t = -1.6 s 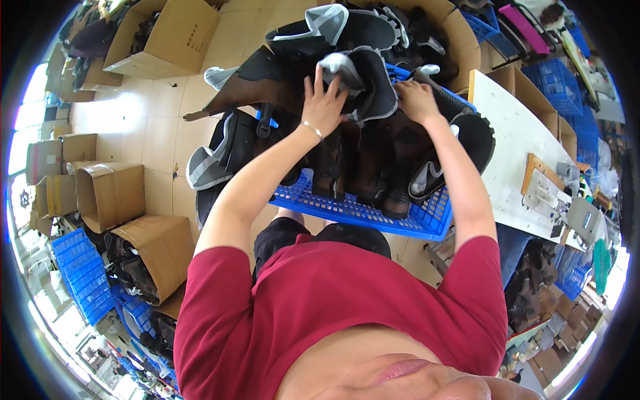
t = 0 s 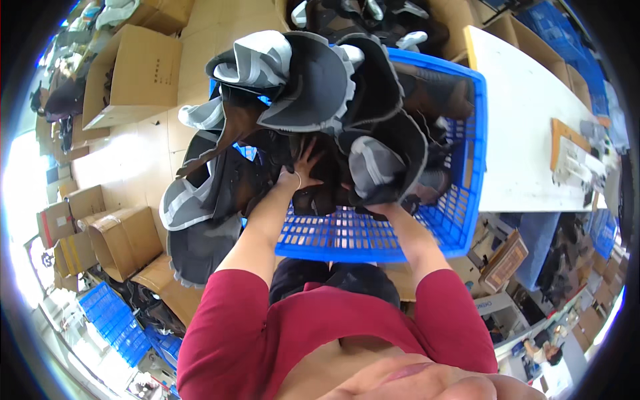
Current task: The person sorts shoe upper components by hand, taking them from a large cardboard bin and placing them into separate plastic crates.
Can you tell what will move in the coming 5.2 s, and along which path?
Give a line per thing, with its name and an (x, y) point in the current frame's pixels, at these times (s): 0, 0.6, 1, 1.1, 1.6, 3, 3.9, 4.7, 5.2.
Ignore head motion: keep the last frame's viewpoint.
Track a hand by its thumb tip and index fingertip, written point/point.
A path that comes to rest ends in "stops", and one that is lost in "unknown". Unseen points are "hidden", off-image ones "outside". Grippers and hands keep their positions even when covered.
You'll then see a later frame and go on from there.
brown and black boot upper: (385, 165) (433, 146) (421, 128) (452, 140) (479, 162) (381, 159) (397, 174) hidden hidden
brown and black boot upper: (368, 80) (376, 65) (289, 59) (347, 45) hidden (371, 59) hidden hidden hidden
brown and black boot upper: (285, 80) (285, 80) (212, 94) (270, 47) (293, 64) (293, 64) hidden hidden hidden
left hand: (321, 185)/(323, 154) (361, 124)/(377, 107) (319, 47)/(340, 39) (321, 55)/(344, 46) (463, 233)/(433, 193) (326, 215)/(323, 192) (395, 269)/(387, 262) (445, 289)/(445, 287) (484, 266)/(474, 262)
right hand: (357, 201)/(346, 183) (432, 154)/(465, 140) (468, 149)/(472, 141) (470, 143)/(471, 137) (503, 174)/(505, 155) (349, 197)/(349, 168) (513, 202)/(511, 194) (530, 203)/(529, 181) (531, 204)/(530, 181)

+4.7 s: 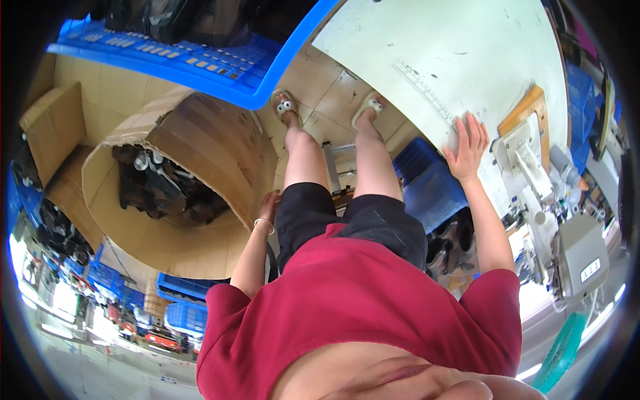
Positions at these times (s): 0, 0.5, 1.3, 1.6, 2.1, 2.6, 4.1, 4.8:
large rounded cardboard bin: (180, 182) (180, 182) (180, 182) (181, 185) (216, 201) (215, 189) stops
brown and black boot upper: hidden hidden hidden hidden (251, 204) (243, 159) (416, 241) (389, 231)
left hand: (279, 194)/(282, 193) (344, 198)/(335, 187) (282, 153)/(268, 148) (223, 162)/(215, 168) (309, 213)/(302, 215) (249, 139)/(239, 138) (378, 234)/(375, 222) (343, 209)/(342, 203)
right hand: (443, 145)/(458, 118) (443, 147)/(460, 117) (442, 146)/(458, 115) (437, 126)/(453, 101) (437, 114)/(452, 95) (434, 129)/(449, 111) (421, 214)/(426, 210) (376, 213)/(382, 206)

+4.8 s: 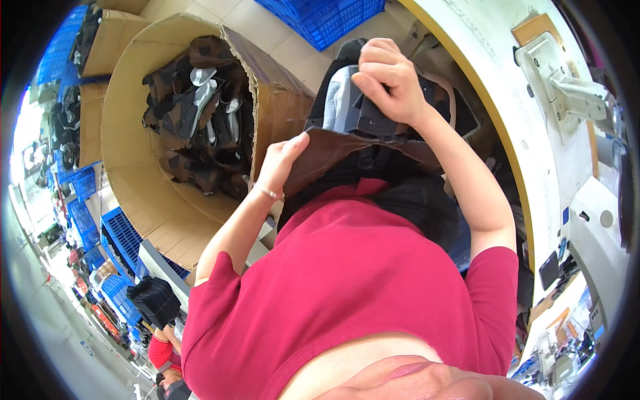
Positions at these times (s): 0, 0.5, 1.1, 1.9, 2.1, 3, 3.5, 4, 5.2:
brown and black boot upper: (365, 120) (386, 110) (394, 113) (409, 120) (415, 118) (405, 107) (388, 109) outside hidden
left hand: (310, 139)/(316, 148) (322, 146)/(324, 142) (316, 151)/(313, 142) (394, 132)/(440, 96) (401, 125)/(440, 102) (405, 131)/(431, 83) (393, 132)/(432, 81) (172, 86)/(173, 76) (144, 142)/(146, 148)
right hand: (347, 84)/(361, 85) (333, 87)/(338, 78) (401, 164)/(404, 142) (445, 185)/(465, 167) (446, 170)/(445, 164) (447, 137)/(444, 136) (447, 128)/(446, 120) outside (402, 99)/(393, 96)

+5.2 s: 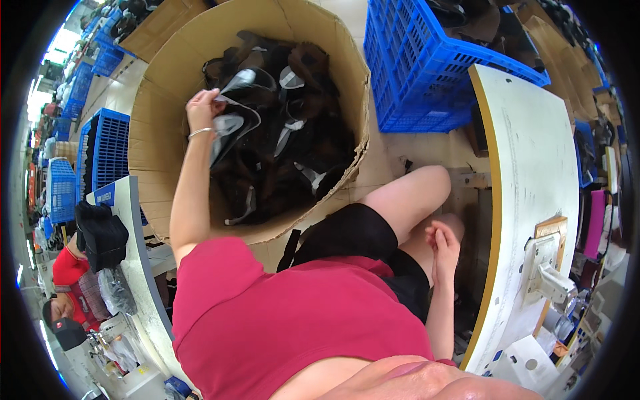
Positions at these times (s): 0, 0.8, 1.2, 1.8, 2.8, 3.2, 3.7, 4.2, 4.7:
brown and black boot upper: (238, 115) (405, 240) (424, 243) (415, 224) (415, 232) (411, 230) (408, 227) (410, 218) (422, 229)
left hand: (216, 90)/(213, 98) (345, 260)/(342, 244) (395, 270)/(401, 240) (350, 175)/(346, 164) (416, 225)/(460, 216) (417, 226)/(459, 220) (416, 226)/(453, 217) (410, 233)/(451, 203) (421, 218)/(454, 200)
right hand: (439, 230)/(433, 223) (450, 284)/(462, 273) (434, 290)/(444, 270) (416, 295)/(417, 279) (448, 262)/(449, 253) (444, 253)/(444, 245) (442, 245)/(440, 239) (445, 235)/(444, 233) (462, 250)/(460, 238)

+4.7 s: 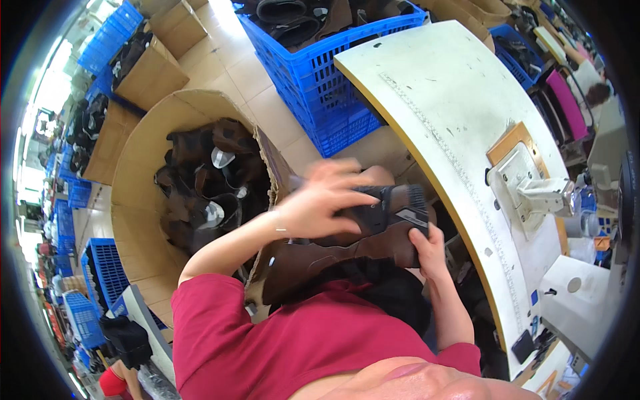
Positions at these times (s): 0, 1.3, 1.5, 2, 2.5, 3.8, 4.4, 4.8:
brown and black boot upper: hidden (218, 197) (193, 179) (335, 209) (368, 233) (371, 228) (367, 226) (364, 225)
left hand: (345, 222)/(364, 189) (213, 190)/(215, 197) (185, 189)/(191, 191) (294, 264)/(283, 257) (360, 233)/(384, 215) (362, 237)/(377, 236) (363, 232)/(389, 202) (364, 230)/(391, 195)
right hand: (413, 226)/(408, 217) (396, 105)/(387, 84) (386, 108)/(383, 83) (365, 275)/(379, 240) (380, 284)/(383, 260) (391, 278)/(393, 268) (388, 272)/(391, 259) (406, 239)/(402, 240)

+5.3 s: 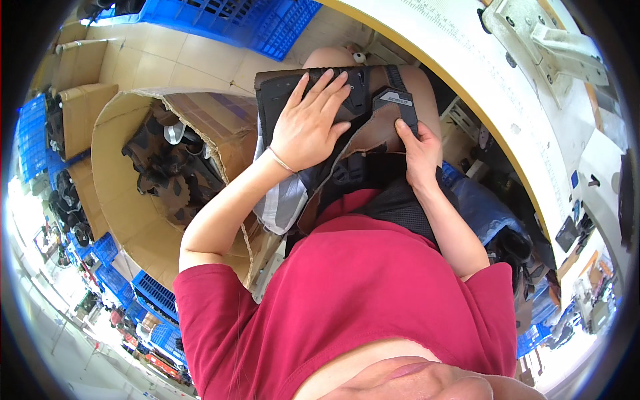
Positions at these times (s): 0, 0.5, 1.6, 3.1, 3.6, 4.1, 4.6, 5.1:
brown and black boot upper: (335, 125) (332, 127) (322, 124) hidden outside hidden hidden hidden
brown and black boot upper: hidden hidden hidden hidden hidden hidden (220, 157) (206, 169)
left hand: (346, 134)/(345, 87) (348, 143)/(345, 80) (329, 143)/(327, 78) unknown
right hand: (400, 122)/(397, 123) (398, 119)/(394, 117) (369, 88)/(360, 90) outside outside outside outside outside

